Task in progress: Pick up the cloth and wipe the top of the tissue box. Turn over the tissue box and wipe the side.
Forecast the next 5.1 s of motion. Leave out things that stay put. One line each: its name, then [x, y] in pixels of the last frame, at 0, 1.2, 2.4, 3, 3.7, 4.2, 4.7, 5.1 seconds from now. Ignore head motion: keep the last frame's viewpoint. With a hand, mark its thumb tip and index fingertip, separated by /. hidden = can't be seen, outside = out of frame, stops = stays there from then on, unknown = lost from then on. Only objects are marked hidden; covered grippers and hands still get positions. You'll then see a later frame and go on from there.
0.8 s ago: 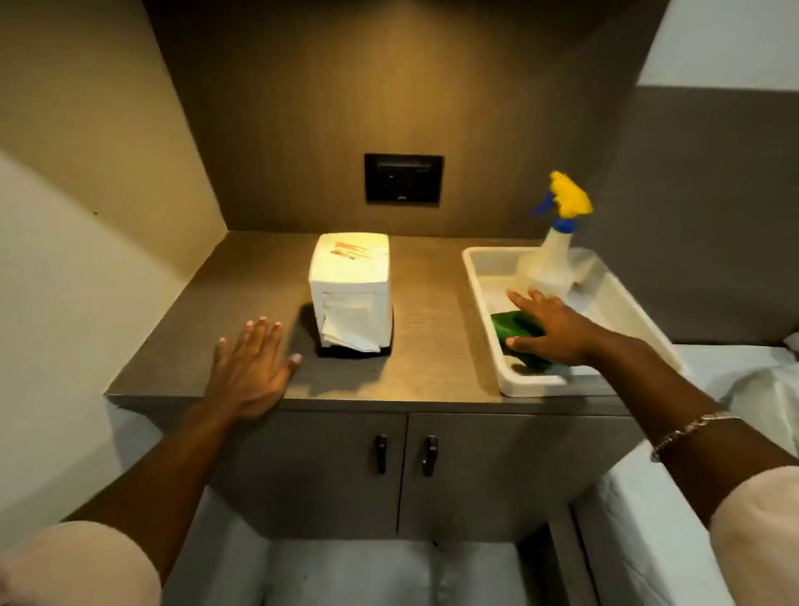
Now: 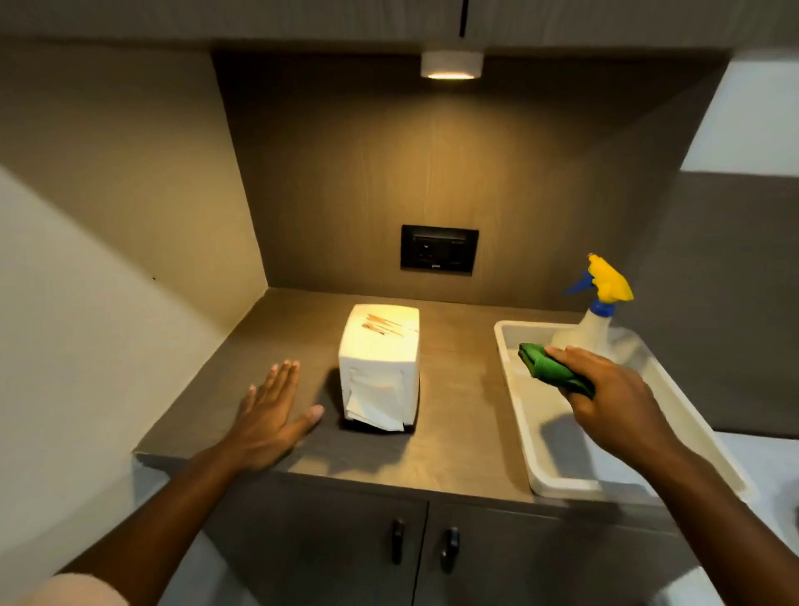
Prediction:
green cloth: [553, 370] [370, 305] [387, 338] [467, 400] [427, 351] [414, 344] [398, 358] [387, 369]
left hand: [320, 407]/[294, 360] [354, 360]/[373, 290] [352, 362]/[372, 294] [362, 371]/[424, 316] [404, 323]/[420, 298] stops
right hand: [564, 392]/[547, 347] [363, 314]/[361, 301] [392, 372]/[371, 340] [462, 388]/[462, 361] [420, 348]/[436, 322] [411, 344]/[422, 327] [394, 359]/[414, 339] [375, 372]/[398, 348]

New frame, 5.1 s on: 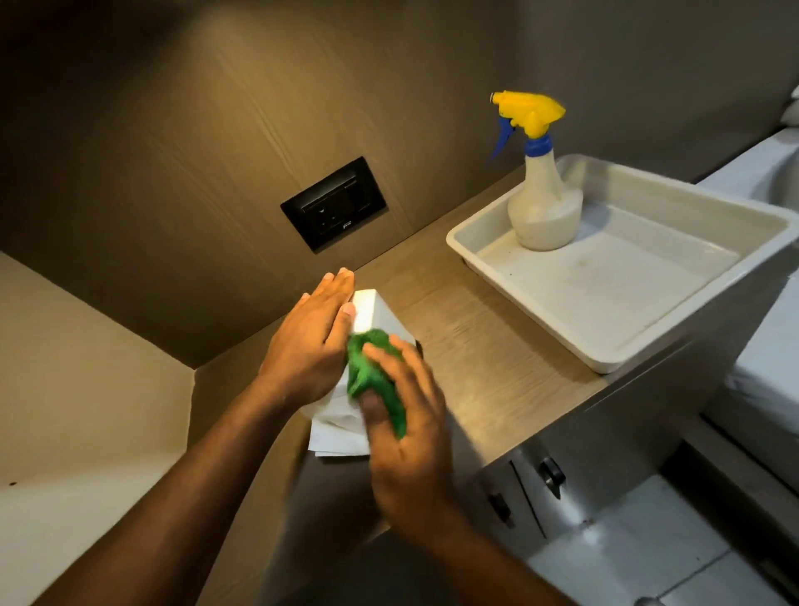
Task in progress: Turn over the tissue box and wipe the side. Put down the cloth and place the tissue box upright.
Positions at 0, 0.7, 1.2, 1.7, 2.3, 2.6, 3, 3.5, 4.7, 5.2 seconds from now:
green cloth: [376, 375] [519, 493] [511, 314] [567, 333] [478, 485] [377, 524] [354, 486] [311, 510] [575, 292] [687, 282]
white tissue box: [358, 372] [367, 372] [383, 373] [373, 394] [377, 399] [380, 410] [366, 409] [370, 401] [379, 399] [390, 409]
left hand: [350, 306]/[352, 270] [364, 382]/[351, 282] [409, 347]/[335, 321] [397, 320]/[311, 341] [367, 361]/[352, 300] [369, 359]/[388, 296] [371, 356]/[396, 296] [367, 357]/[392, 297] [416, 367]/[353, 308] [457, 416]/[339, 406]
right hand: [366, 389]/[370, 341] [479, 448]/[463, 404] [436, 341]/[418, 300] [482, 327]/[464, 298] [449, 425]/[452, 377] [393, 473]/[403, 426] [388, 436]/[406, 387] [351, 462]/[367, 417] [571, 339]/[529, 282] [406, 238]/[388, 239]

